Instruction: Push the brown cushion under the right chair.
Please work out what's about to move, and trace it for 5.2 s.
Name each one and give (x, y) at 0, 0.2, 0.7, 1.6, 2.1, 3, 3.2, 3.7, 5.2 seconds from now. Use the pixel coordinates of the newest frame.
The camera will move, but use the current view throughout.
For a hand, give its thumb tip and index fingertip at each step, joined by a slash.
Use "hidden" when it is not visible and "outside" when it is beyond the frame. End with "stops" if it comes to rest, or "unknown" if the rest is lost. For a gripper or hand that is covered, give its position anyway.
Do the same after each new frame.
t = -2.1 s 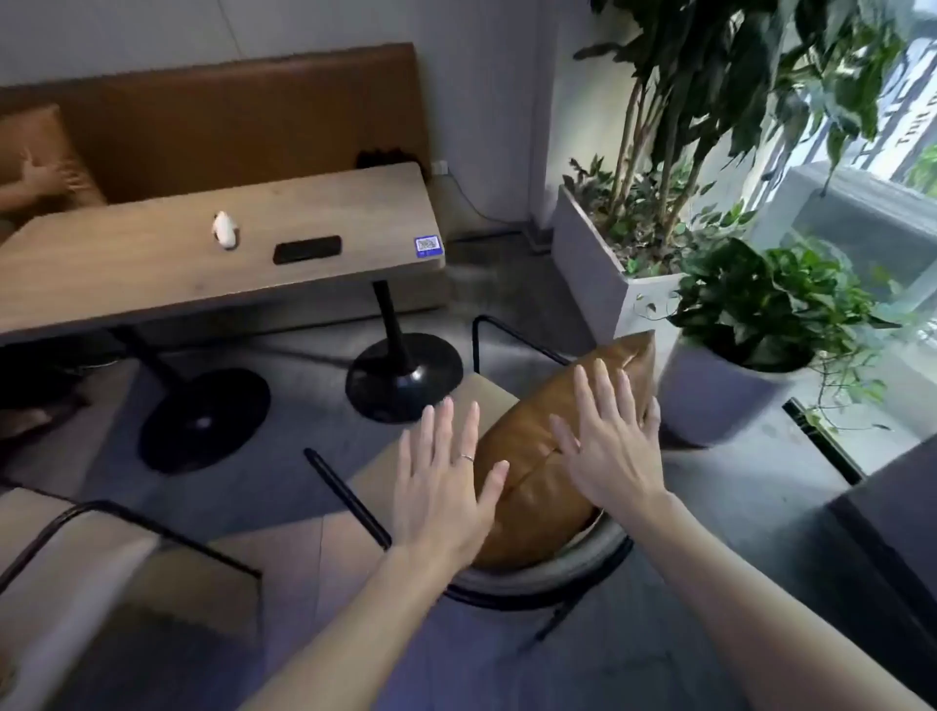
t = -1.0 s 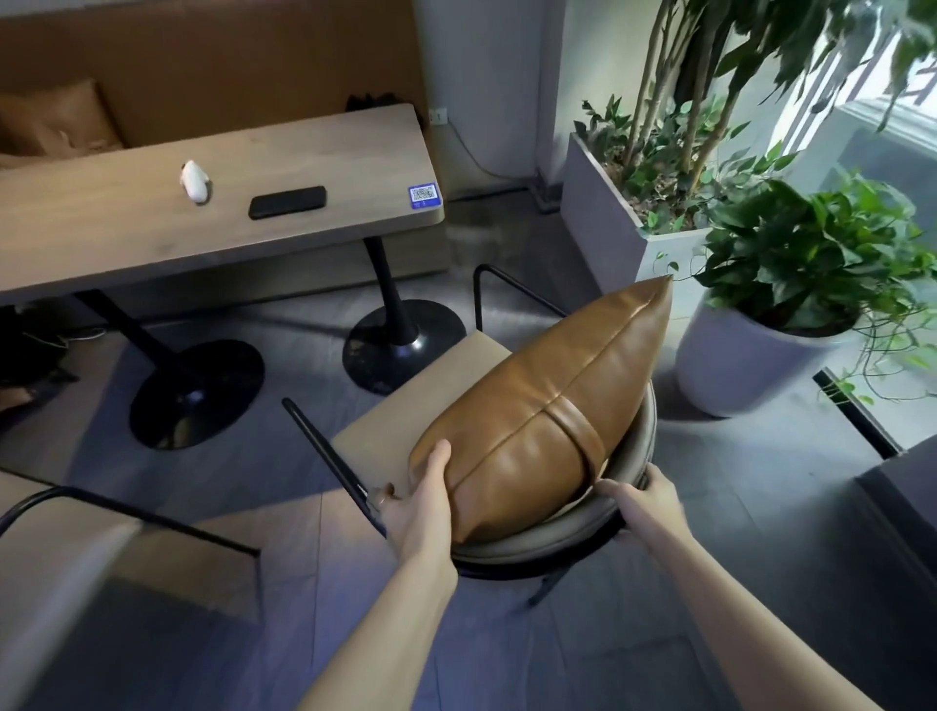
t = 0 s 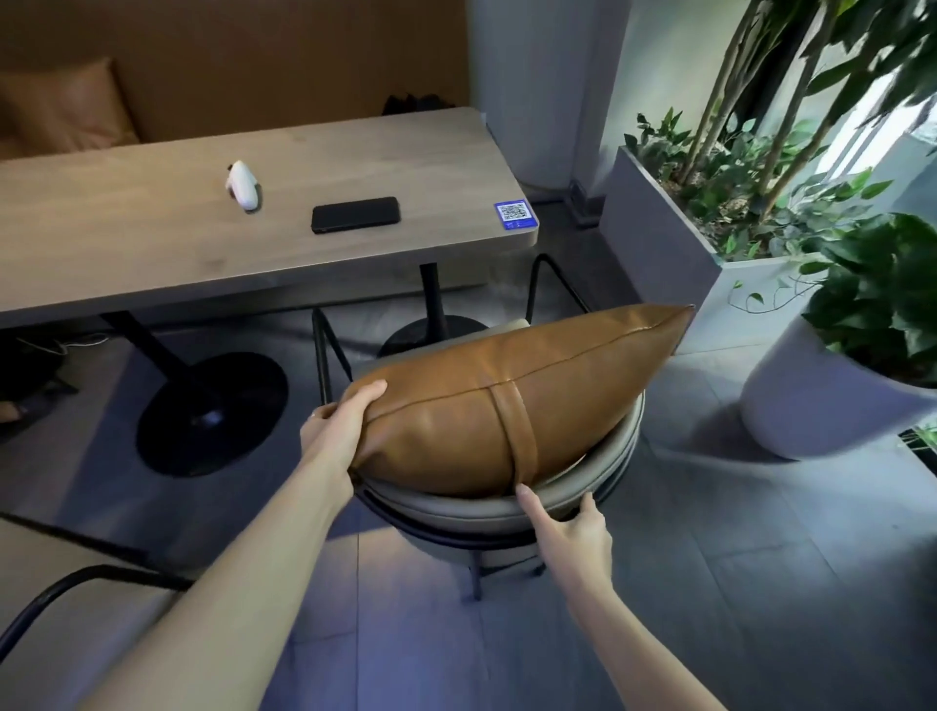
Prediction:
grey chair with black metal frame: (483, 454) (458, 445) (456, 441) (432, 437) (433, 435) (422, 458) (419, 457) (416, 463) (447, 421)
brown leather cushion: (505, 403) (477, 387) (461, 380) (421, 364) (395, 360) (381, 387) (378, 381) (376, 387) (434, 359)
left hand: (385, 374)/(352, 397) (359, 354)/(335, 377) (333, 372)/(329, 417) (307, 354)/(221, 329) (532, 365)/(480, 277) (535, 381)/(479, 305) (534, 374)/(479, 300) (535, 379)/(482, 304) (269, 426)/(233, 330)
right hand: (519, 479)/(578, 483) (484, 459)/(539, 469) (515, 439)/(537, 438) (495, 426)/(537, 425) (525, 399)/(569, 392) (520, 420)/(556, 392) (520, 415)/(557, 389) (521, 418)/(569, 388) (365, 408)/(381, 355)

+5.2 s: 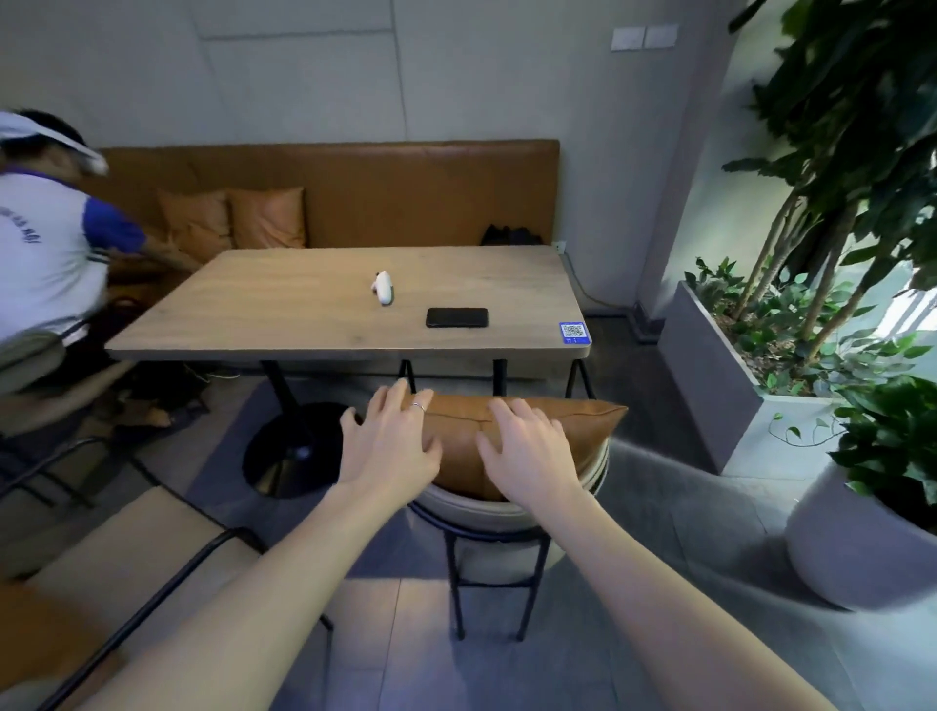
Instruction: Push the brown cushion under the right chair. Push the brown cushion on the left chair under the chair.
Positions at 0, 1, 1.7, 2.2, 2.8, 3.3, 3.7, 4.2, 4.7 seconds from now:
grey chair with black metal frame: (124, 594) (124, 594) outside outside outside (81, 517) (108, 489) (86, 482) (89, 472)
tan leather cushion: (37, 645) (37, 645) (11, 645) (65, 648) (114, 610) (204, 546) (218, 511) (233, 510) (272, 497)
left hand: (425, 434)/(414, 384) outside outside outside outside outside (34, 465)/(19, 510) outside (7, 453)/(25, 481)
right hand: (471, 435)/(480, 410) outside outside/(63, 710) outside/(75, 701) (32, 643)/(80, 636) (186, 522)/(196, 522) (191, 474)/(233, 474) (73, 543)/(166, 542) (106, 532)/(166, 531)

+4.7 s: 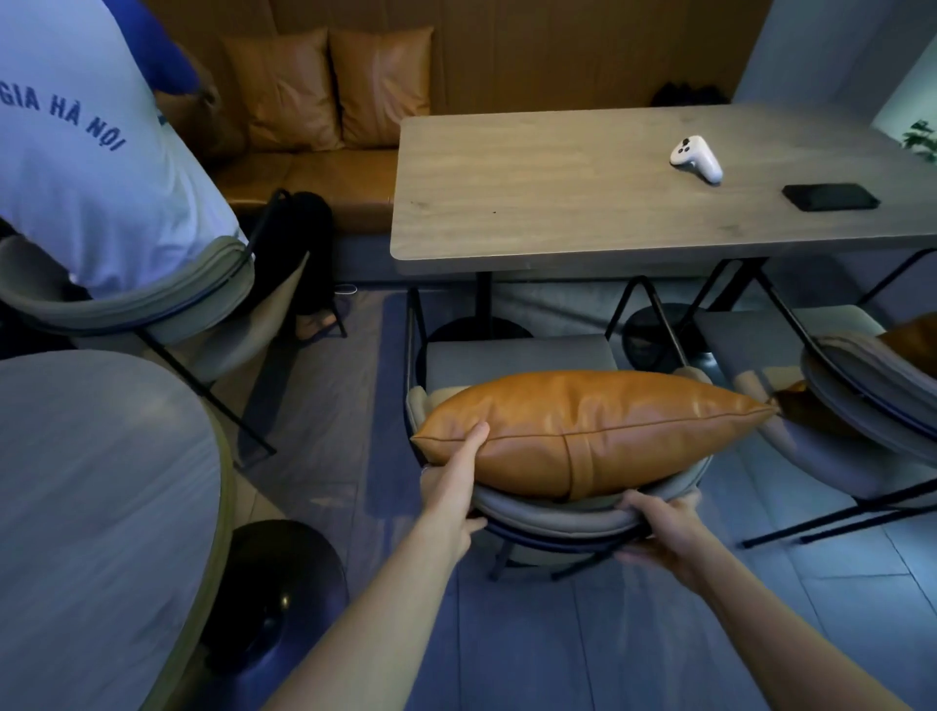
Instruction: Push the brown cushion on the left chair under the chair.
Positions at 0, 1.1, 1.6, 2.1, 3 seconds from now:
grey chair with black metal frame: (549, 432) (529, 411) (527, 420) (534, 436) (536, 433)
tan leather cushion: (586, 431) (569, 401) (569, 402) (568, 418) (577, 415)
left hand: (490, 420)/(459, 451) (471, 405)/(446, 428) (473, 401)/(447, 425) (471, 411)/(441, 416) (474, 411)/(436, 415)
right hand: (614, 508)/(649, 495) (583, 483)/(633, 479) (523, 506)/(523, 478) (503, 509)/(522, 494) (527, 512)/(534, 514)

